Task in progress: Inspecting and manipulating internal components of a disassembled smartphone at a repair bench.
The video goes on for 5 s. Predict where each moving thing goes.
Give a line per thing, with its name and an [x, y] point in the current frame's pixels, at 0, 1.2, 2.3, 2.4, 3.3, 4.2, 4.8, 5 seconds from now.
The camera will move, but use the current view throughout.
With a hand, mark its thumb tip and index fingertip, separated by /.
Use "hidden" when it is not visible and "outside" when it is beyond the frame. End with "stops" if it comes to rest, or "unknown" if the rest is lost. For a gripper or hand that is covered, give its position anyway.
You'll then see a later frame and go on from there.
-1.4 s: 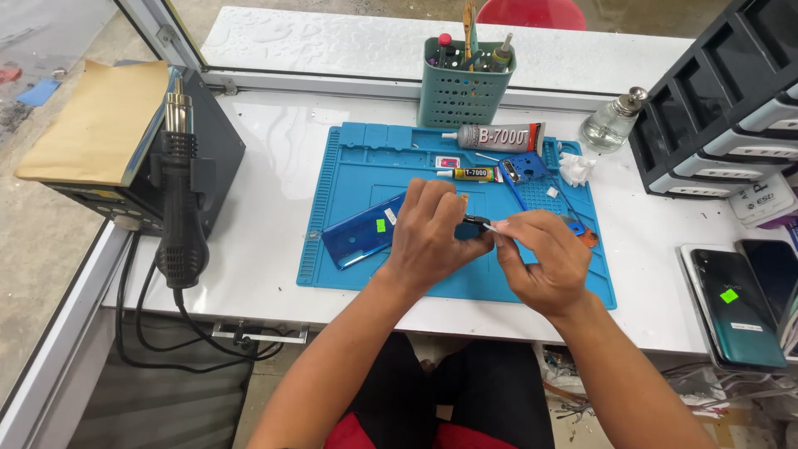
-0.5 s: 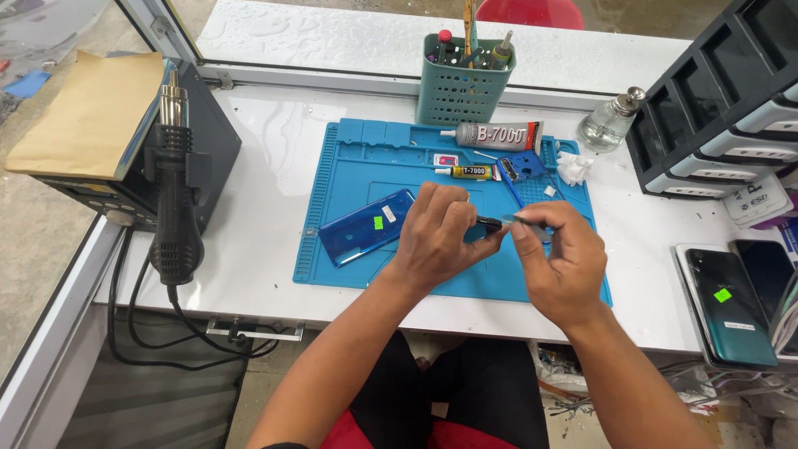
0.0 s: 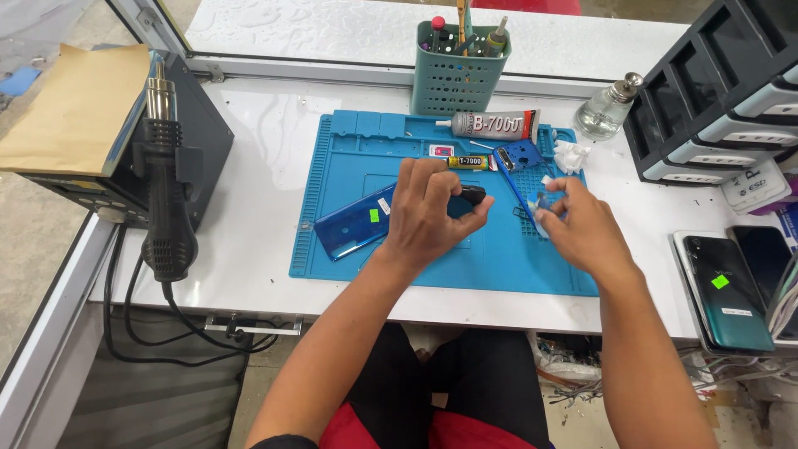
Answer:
black disassembled smartphone: [468, 198] [473, 211] [493, 213] [495, 214] [496, 220] [494, 215] stops
light blue opening pick: [542, 206] [574, 269] stops
orange-handled metal pry blade: hidden [601, 195] [524, 207] [524, 206] [506, 210] stops
left hand: [484, 194]/[452, 197] [494, 211]/[462, 196] [507, 206]/[484, 200] [507, 206]/[485, 200] [501, 211]/[492, 200] [502, 208]/[489, 197] stops
right hand: [542, 216]/[551, 192] [607, 201]/[610, 208] [527, 217]/[501, 209] [529, 218]/[504, 214] [532, 220]/[515, 211] [528, 219]/[513, 207] [524, 216]/[512, 206] [523, 213]/[514, 210]

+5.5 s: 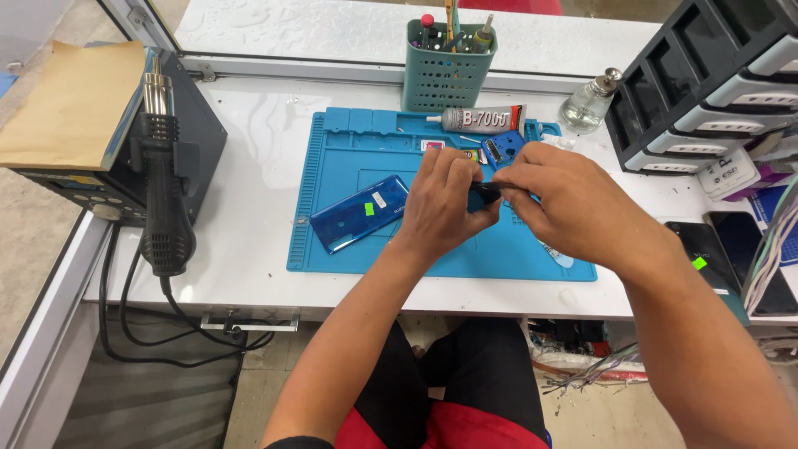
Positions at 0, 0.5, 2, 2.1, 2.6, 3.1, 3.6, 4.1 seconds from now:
black disassembled smartphone: [481, 195] [466, 183] [466, 185] [466, 187] [476, 185] [481, 175] [476, 171] [474, 171]
orange-handled metal pry blade: [505, 187] [502, 184] [480, 184] [479, 184] [485, 178] [492, 168] [485, 164] [479, 163]
left hand: [498, 191]/[474, 179] [483, 180]/[458, 167] [474, 190]/[462, 171] [473, 191]/[462, 174] [481, 187]/[473, 172] [485, 183]/[476, 158] [482, 178]/[471, 151] [475, 172]/[469, 151]
right hand: [511, 194]/[492, 187] [502, 187]/[489, 178] [490, 193]/[481, 174] [489, 194]/[481, 176] [496, 188]/[487, 174] [505, 178]/[494, 164] [500, 172]/[487, 160] [495, 167]/[480, 160]

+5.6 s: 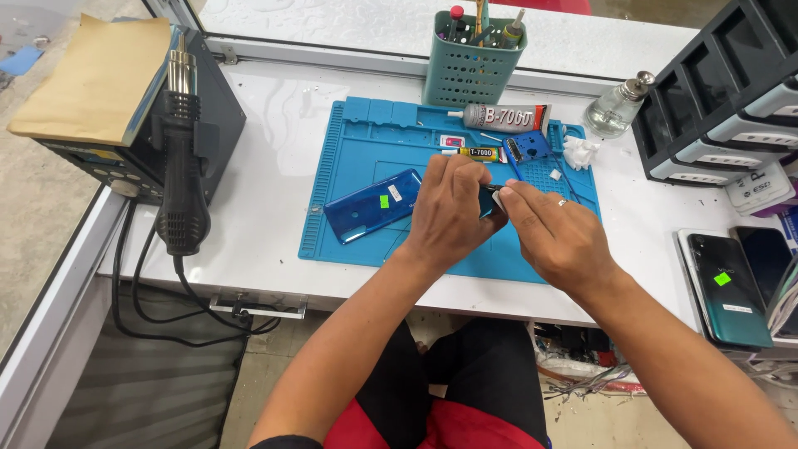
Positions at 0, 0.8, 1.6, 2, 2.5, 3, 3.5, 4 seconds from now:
black disassembled smartphone: [487, 200] [487, 191] [491, 188] [483, 190] [502, 191] [516, 192] [511, 189] [502, 188]
orange-handled metal pry blade: [497, 197] [493, 188] [495, 175] [487, 178] [510, 178] [530, 182] [535, 185] [557, 191]
left hand: [501, 193]/[489, 179] [499, 187]/[488, 166] [502, 178]/[488, 169] [492, 179]/[481, 169] [510, 185]/[503, 170] [514, 187]/[520, 167] [519, 188]/[516, 165] [528, 194]/[498, 159]
right hand: [515, 203]/[498, 194] [511, 192]/[494, 182] [515, 188]/[501, 184] [506, 194]/[497, 189] [535, 189]/[521, 185] [546, 186]/[542, 190] [535, 183]/[532, 185] [537, 189]/[525, 177]

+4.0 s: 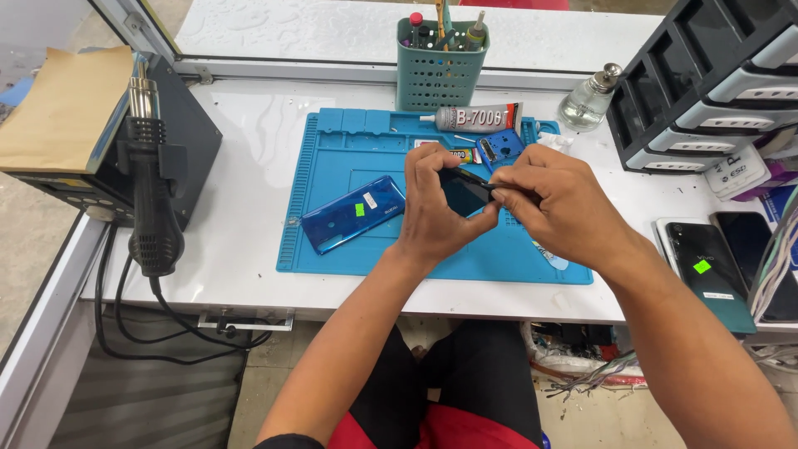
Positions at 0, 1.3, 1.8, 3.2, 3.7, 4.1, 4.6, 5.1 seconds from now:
black disassembled smartphone: [464, 191] [453, 199] [444, 191] [425, 192] [442, 172] [456, 164] stops
orange-handled metal pry blade: [514, 191] [511, 200] [534, 206] [543, 216] stops
left hand: [492, 194]/[456, 163] [475, 212]/[444, 190] [469, 202]/[434, 176] [416, 148]/[422, 129] [443, 149]/[415, 126] [472, 187]/[457, 155] stops
right hand: [499, 189]/[487, 178] [490, 201]/[482, 199] [529, 213]/[525, 196] [408, 258]/[422, 221] [457, 206]/[454, 191] [458, 206]/[459, 186] [468, 206]/[462, 192] [459, 210]/[460, 197]

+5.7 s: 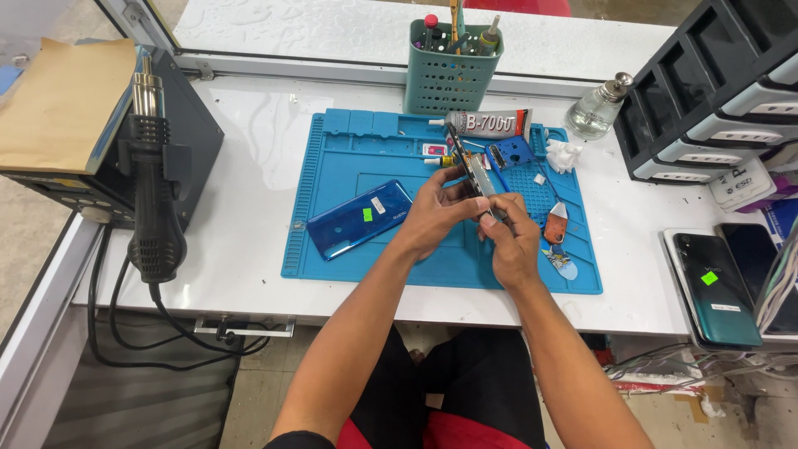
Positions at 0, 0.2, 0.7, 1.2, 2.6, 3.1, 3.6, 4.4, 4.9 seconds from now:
black disassembled smartphone: [474, 177] [475, 177] [474, 183] [467, 185] [472, 190] [474, 187] [459, 181] [454, 193] [467, 210]
left hand: [488, 203]/[470, 165] [483, 194]/[472, 165] [482, 189]/[474, 172] [475, 193]/[474, 182] [470, 174]/[482, 209] [469, 174]/[485, 196] [475, 173]/[458, 156] [388, 137]/[484, 130] [429, 181]/[510, 181]
right hand: [487, 213]/[478, 206] [487, 212]/[478, 207] [490, 213]/[480, 210] [486, 218]/[478, 215] [489, 226]/[480, 222] [492, 224]/[481, 219] [472, 223]/[468, 211] [489, 213]/[471, 203] [485, 227]/[504, 164]

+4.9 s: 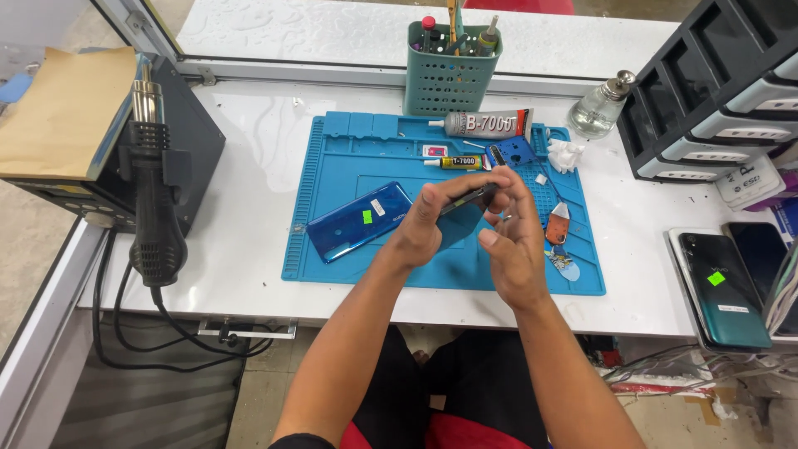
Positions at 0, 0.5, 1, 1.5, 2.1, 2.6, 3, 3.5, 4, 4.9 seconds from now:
black disassembled smartphone: [463, 213] [480, 212] [492, 208] [496, 210] [499, 209] [493, 207] [490, 208] [481, 210] [474, 214] [471, 217]
orange-handled metal pry blade: [557, 224] [557, 224] [557, 224] [557, 224] [557, 224] [557, 224] [557, 224] [557, 226] [579, 215] [508, 191]
left hand: [423, 185]/[506, 183] [449, 189]/[521, 188] [461, 186]/[528, 182] [469, 186]/[532, 182] [474, 182]/[536, 177] [466, 184]/[525, 171] [465, 181]/[524, 173] [463, 179]/[518, 184] [459, 185]/[513, 189] [465, 179]/[518, 186]
right hand: [481, 230]/[500, 167] [484, 217]/[492, 174] [489, 218]/[499, 182] [491, 221]/[504, 184] [501, 222]/[507, 181] [495, 219]/[498, 174] [495, 219]/[496, 170] [557, 216]/[576, 214] [584, 220]/[581, 228] [530, 188]/[514, 191]

